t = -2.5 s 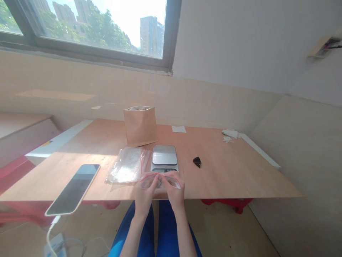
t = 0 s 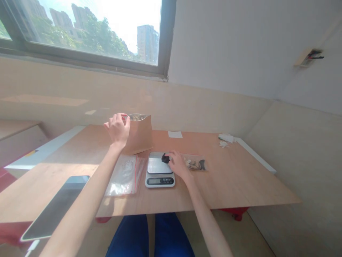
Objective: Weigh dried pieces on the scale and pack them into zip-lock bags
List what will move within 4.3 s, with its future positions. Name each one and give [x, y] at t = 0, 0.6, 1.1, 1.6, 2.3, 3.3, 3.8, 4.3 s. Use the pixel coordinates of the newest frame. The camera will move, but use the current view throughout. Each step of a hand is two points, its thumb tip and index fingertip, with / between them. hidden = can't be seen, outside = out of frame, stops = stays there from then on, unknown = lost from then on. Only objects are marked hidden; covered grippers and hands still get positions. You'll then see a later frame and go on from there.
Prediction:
brown kraft paper pouch with red label: [136, 134] [144, 149] [142, 152] stops
bunch of pale dried slices: hidden hidden hidden hidden [168, 169] [163, 164] stops
left hand: [129, 119]/[126, 117] [136, 152]/[136, 154] [136, 162]/[137, 162] [136, 161]/[138, 161] [134, 155]/[134, 154] [131, 155]/[132, 154] [135, 159]/[137, 158] [137, 160]/[138, 157]
right hand: [172, 160]/[165, 156] [143, 159]/[137, 157] unknown

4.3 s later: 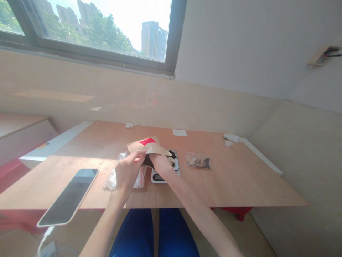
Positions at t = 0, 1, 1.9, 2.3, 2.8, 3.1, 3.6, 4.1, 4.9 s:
brown kraft paper pouch with red label: [148, 148] [148, 148] [147, 145] [149, 146] [148, 146] [147, 146] [150, 144] [141, 131] [139, 129]
left hand: [143, 155]/[145, 153] [142, 153]/[142, 151] [137, 148]/[138, 145] [142, 149]/[142, 147] [144, 152]/[145, 151] [145, 153]/[146, 152] [143, 145]/[142, 142] [128, 119]/[123, 115] [139, 167]/[138, 174]

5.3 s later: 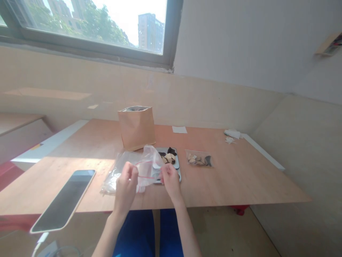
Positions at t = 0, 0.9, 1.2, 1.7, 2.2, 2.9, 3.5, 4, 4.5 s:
clear zip-lock bag with red seal: [148, 166] [143, 166] [144, 166] [143, 170] [141, 167] [141, 168] [142, 169] stops
bunch of pale dried slices: [170, 158] [170, 159] [172, 152] [144, 167] [141, 163] hidden hidden hidden hidden
tan round dried slices: [160, 162] [160, 162] [160, 162] [160, 162] [160, 162] [141, 168] [139, 171] hidden hidden
dark flat dried slice: [161, 154] [161, 154] [161, 154] [161, 154] [161, 154] [160, 155] [158, 147] [141, 163] [144, 163]
left hand: [138, 167]/[135, 178] [140, 155]/[137, 165] [143, 158]/[140, 166] [141, 157]/[143, 163] [136, 156]/[138, 162] [134, 159]/[135, 167] stops
right hand: [161, 165]/[160, 171] [172, 163]/[169, 155] [172, 156]/[174, 149] [166, 151]/[161, 150] [162, 165]/[160, 161] [163, 157]/[158, 151] [163, 151]/[159, 149] [166, 152]/[163, 146] [171, 153]/[168, 149]

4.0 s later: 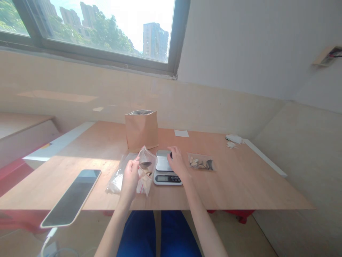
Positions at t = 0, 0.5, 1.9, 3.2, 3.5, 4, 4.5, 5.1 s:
clear zip-lock bag with red seal: [145, 171] [147, 171] [159, 169] [169, 182] [169, 182] [167, 184] stops
left hand: [139, 160]/[137, 167] [141, 161]/[138, 169] [151, 162]/[152, 166] [154, 172]/[154, 172] [153, 172]/[153, 172] [155, 175]/[155, 175] [154, 174]/[154, 176] [156, 177]/[157, 178]
right hand: [169, 155]/[166, 149] [173, 156]/[171, 152] [164, 164]/[158, 162] [190, 172]/[184, 173] [190, 173]/[184, 174] [185, 174]/[182, 176] [184, 175]/[182, 176] [180, 177]/[179, 177]

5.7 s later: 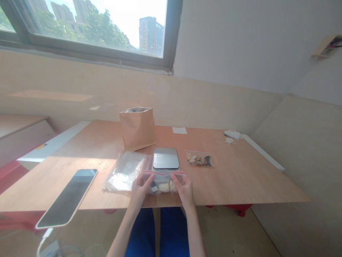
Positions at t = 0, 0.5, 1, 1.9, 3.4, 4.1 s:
clear zip-lock bag with red seal: [163, 183] [163, 185] [163, 186] [163, 186] [185, 169] [200, 167]
left hand: [154, 175]/[155, 175] [155, 176]/[155, 176] [158, 177]/[157, 177] [161, 178]/[161, 179] [151, 152]/[161, 158] [136, 115]/[136, 116]
right hand: [172, 174]/[172, 174] [172, 176]/[172, 175] [169, 178]/[169, 179] [166, 178]/[165, 180] [211, 159]/[201, 166] [195, 163]/[198, 159]

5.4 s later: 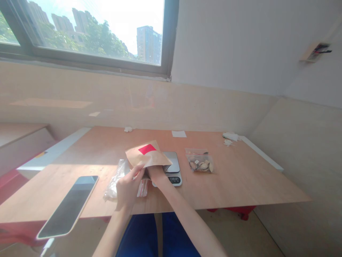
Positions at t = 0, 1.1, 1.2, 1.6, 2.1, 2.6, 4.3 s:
brown kraft paper pouch with red label: [147, 155] [147, 152] [148, 151] [145, 146] [147, 148] stops
handful of dark brown dried slices: hidden [158, 167] [161, 170] [169, 161] [164, 162] stops
left hand: [141, 170]/[143, 167] [142, 160]/[143, 158] [141, 156]/[142, 154] [134, 145]/[135, 144] [135, 148]/[135, 147] stops

